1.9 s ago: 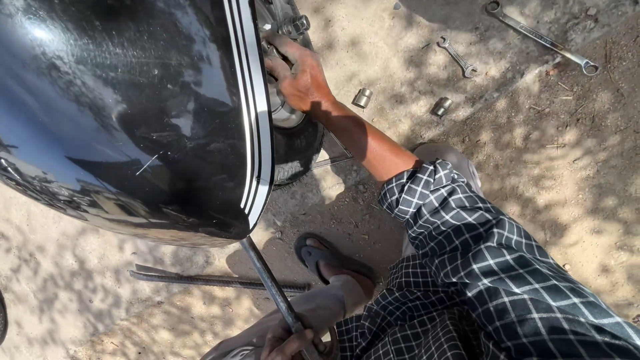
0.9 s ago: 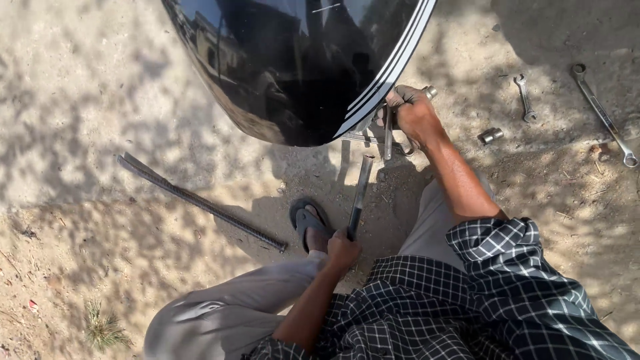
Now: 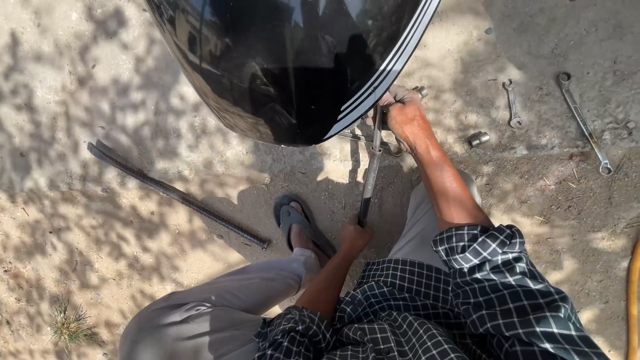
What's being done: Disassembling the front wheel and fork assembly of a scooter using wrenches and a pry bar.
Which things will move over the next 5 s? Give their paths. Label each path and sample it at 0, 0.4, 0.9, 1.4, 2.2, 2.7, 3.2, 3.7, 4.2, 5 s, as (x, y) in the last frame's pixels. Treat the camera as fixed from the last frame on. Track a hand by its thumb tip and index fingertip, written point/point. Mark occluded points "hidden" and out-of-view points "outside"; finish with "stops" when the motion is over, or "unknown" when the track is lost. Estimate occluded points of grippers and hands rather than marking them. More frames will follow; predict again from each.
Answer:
dark metal extension pipe: (367, 198) (375, 185) (374, 170) (370, 169) (360, 182) (357, 180) (347, 183) (354, 203) (354, 212) (407, 188)
T-handle socket wrench: (378, 122) (385, 114) (385, 83) (387, 75) (386, 77) (389, 71) (374, 75) (381, 99) (393, 103) (599, 179)
left hand: (365, 230)/(360, 218) (378, 217)/(373, 216) (380, 221)/(375, 210) (374, 234)/(363, 228) (369, 271)/(364, 252) (363, 276)/(363, 256) (353, 258)/(352, 247) (364, 248)/(361, 245) (359, 243)/(356, 241) (399, 201)/(387, 196)
right hand: (380, 95)/(372, 101) (403, 134)/(391, 132) (375, 175)/(368, 184) (366, 184)/(364, 198) (345, 208)/(345, 214) (342, 206)/(338, 211) (336, 214)/(338, 217) (400, 49)/(417, 24) (433, 24)/(445, 7) (603, 159)/(624, 142)

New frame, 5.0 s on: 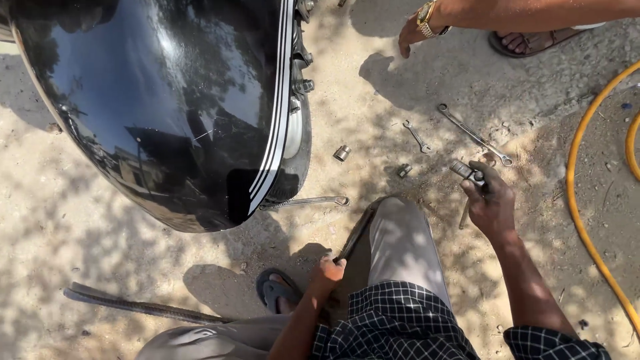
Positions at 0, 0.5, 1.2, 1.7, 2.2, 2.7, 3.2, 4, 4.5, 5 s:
dark metal extension pipe: (352, 242) (336, 250) stops
T-handle socket wrench: (470, 195) (442, 148) (421, 119) stops
long shiny ring wrench: (474, 135) (474, 135) (474, 135) (474, 135) (474, 135) (455, 119) (473, 143) (396, 153) (374, 180) (336, 228)
long offset ring wrench: (305, 201) (305, 201) (305, 201) (310, 201) (315, 202) (463, 109) (466, 133) (387, 147) (353, 176) (284, 234)
large steel socket: (342, 153) (342, 153) (342, 153) (342, 153) (342, 153) (342, 153) (342, 153) (342, 153) (335, 187) (324, 241)
left hand: (344, 260)/(334, 257) (257, 273)/(250, 260) (254, 269)/(239, 251) (220, 282)/(202, 258) (247, 276)/(233, 255) (265, 257)/(250, 239) (273, 256)/(259, 235) (265, 271)/(252, 247) (262, 272)/(249, 247) (270, 243)/(290, 239)
right hand: (464, 180)/(471, 164) (430, 99)/(435, 96) (424, 150)/(429, 147) (347, 201)/(345, 187) (341, 201)/(342, 200) (475, 130)/(481, 131) (479, 156)/(490, 158) (390, 158)/(403, 160) (350, 145)/(340, 144) (330, 256)/(338, 245)

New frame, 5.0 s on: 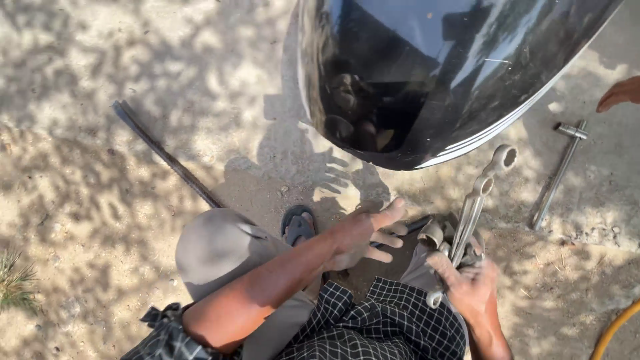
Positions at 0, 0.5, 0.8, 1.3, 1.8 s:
long shiny ring wrench: (463, 235) (359, 236) (356, 219) (312, 248) (300, 250)
long offset ring wrench: (472, 220) (298, 286) (304, 249) (278, 262) (259, 269)
large steel socket: (431, 236) (373, 239) (335, 241) (316, 231) hidden
left hand: (398, 208)/(388, 210) (364, 214)/(382, 227) (322, 194)/(360, 211) (308, 202)/(326, 213) (309, 214)/(315, 213)
right hand: (431, 254)/(438, 247) (354, 259)/(365, 242) (358, 258)/(368, 241) (360, 227)/(366, 202) (376, 211)/(388, 183)

